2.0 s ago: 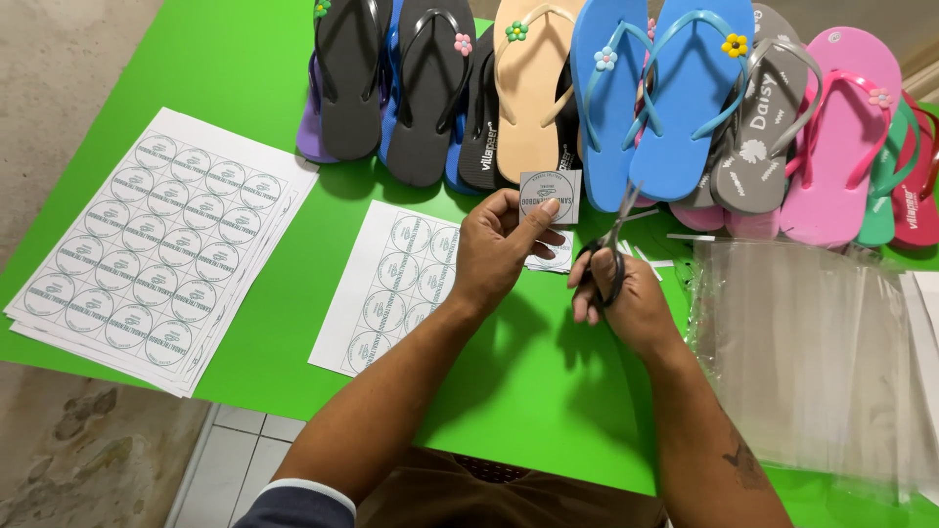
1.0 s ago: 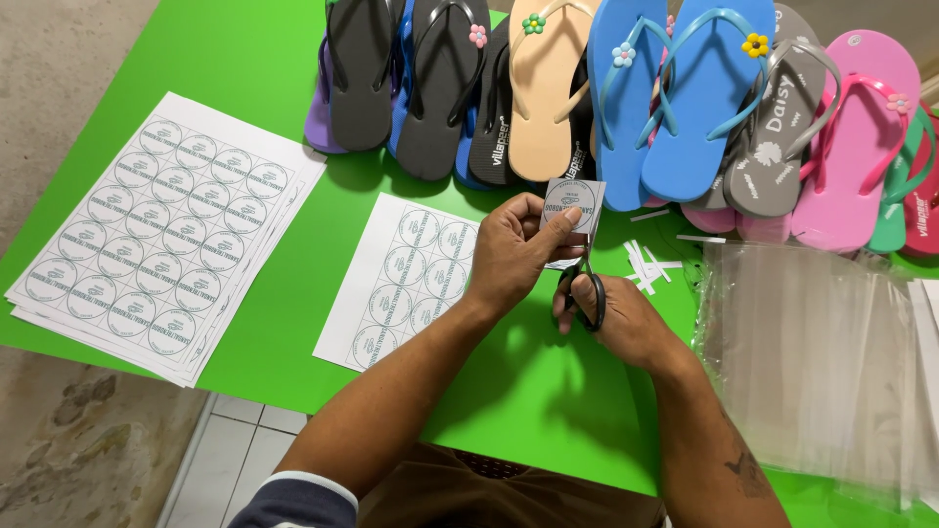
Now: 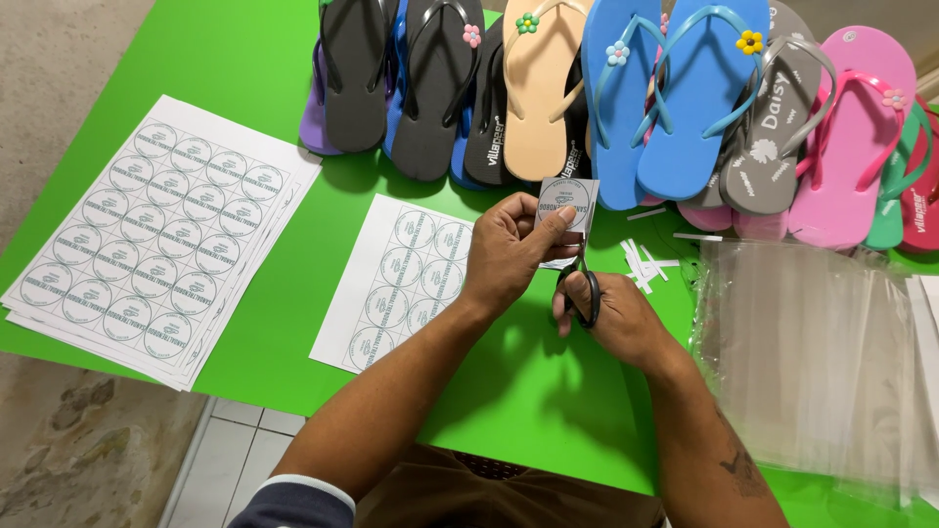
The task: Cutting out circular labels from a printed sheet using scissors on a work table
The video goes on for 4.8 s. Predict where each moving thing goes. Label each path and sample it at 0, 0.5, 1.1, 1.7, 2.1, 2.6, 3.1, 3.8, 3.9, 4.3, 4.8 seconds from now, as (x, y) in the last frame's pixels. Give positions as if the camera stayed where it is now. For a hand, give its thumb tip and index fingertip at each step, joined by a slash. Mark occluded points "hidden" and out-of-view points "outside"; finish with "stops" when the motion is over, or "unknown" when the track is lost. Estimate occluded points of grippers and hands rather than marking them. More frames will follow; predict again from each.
square paper label with round logo: (568, 205) (565, 203) (563, 201) (560, 202) (560, 202) (554, 219) (553, 219) (551, 219) (552, 219) (548, 222) (557, 229)

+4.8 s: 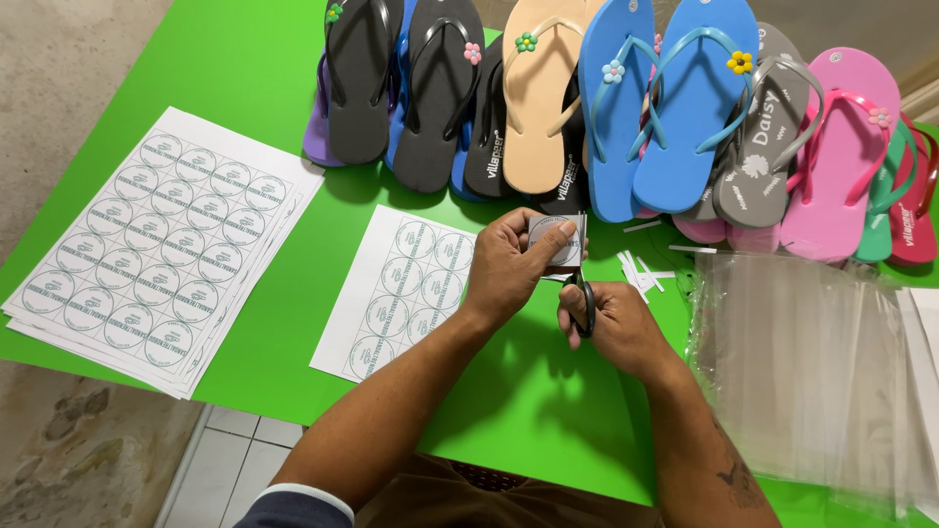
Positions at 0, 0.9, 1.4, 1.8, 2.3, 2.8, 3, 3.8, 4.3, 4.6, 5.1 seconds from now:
black-handled scissors: (581, 274) (580, 274) (579, 274) (575, 277) (667, 259) (653, 269) (691, 256) (701, 261) (682, 252) (662, 247) (613, 245)
square paper label with round logo: (556, 241) (554, 240) (552, 240) (547, 239) (554, 250) (566, 259) (548, 242) (600, 250) (591, 239) (575, 248) (555, 259)
left hand: (573, 222)/(563, 231) (576, 220)/(565, 229) (573, 219)/(565, 229) (566, 218)/(561, 225) (571, 231)/(564, 236) (582, 244)/(569, 249) (563, 230)/(554, 235) (584, 258)/(573, 253) (580, 252)/(565, 253) (559, 229)/(540, 231) (540, 259)/(529, 242)
right hand: (558, 281)/(560, 332) (556, 281)/(561, 331) (554, 282)/(564, 333) (549, 287)/(565, 340) (583, 254)/(620, 248) (593, 256)/(622, 251) (637, 250)/(668, 242) (625, 237)/(667, 234) (610, 239)/(644, 238) (597, 241)/(631, 239) (567, 249)/(602, 237)

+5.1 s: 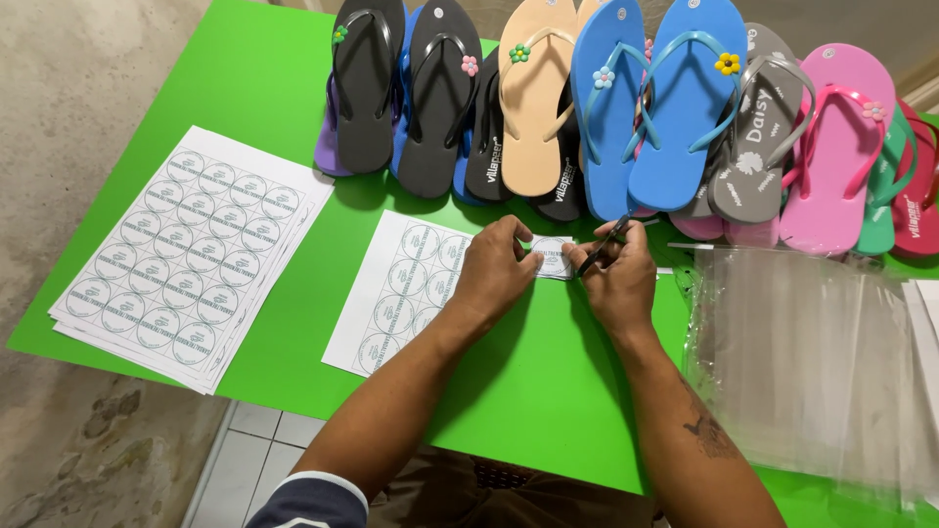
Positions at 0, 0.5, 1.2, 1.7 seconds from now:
black-handled scissors: (607, 242) (602, 238) (570, 257) (568, 252)
left hand: (537, 258)/(526, 241) (518, 252)/(522, 235) (520, 247)/(535, 229) (530, 243)/(536, 234)
right hand: (563, 247)/(597, 234) (581, 261)/(617, 232) (564, 282)/(595, 242) (550, 279)/(594, 243)

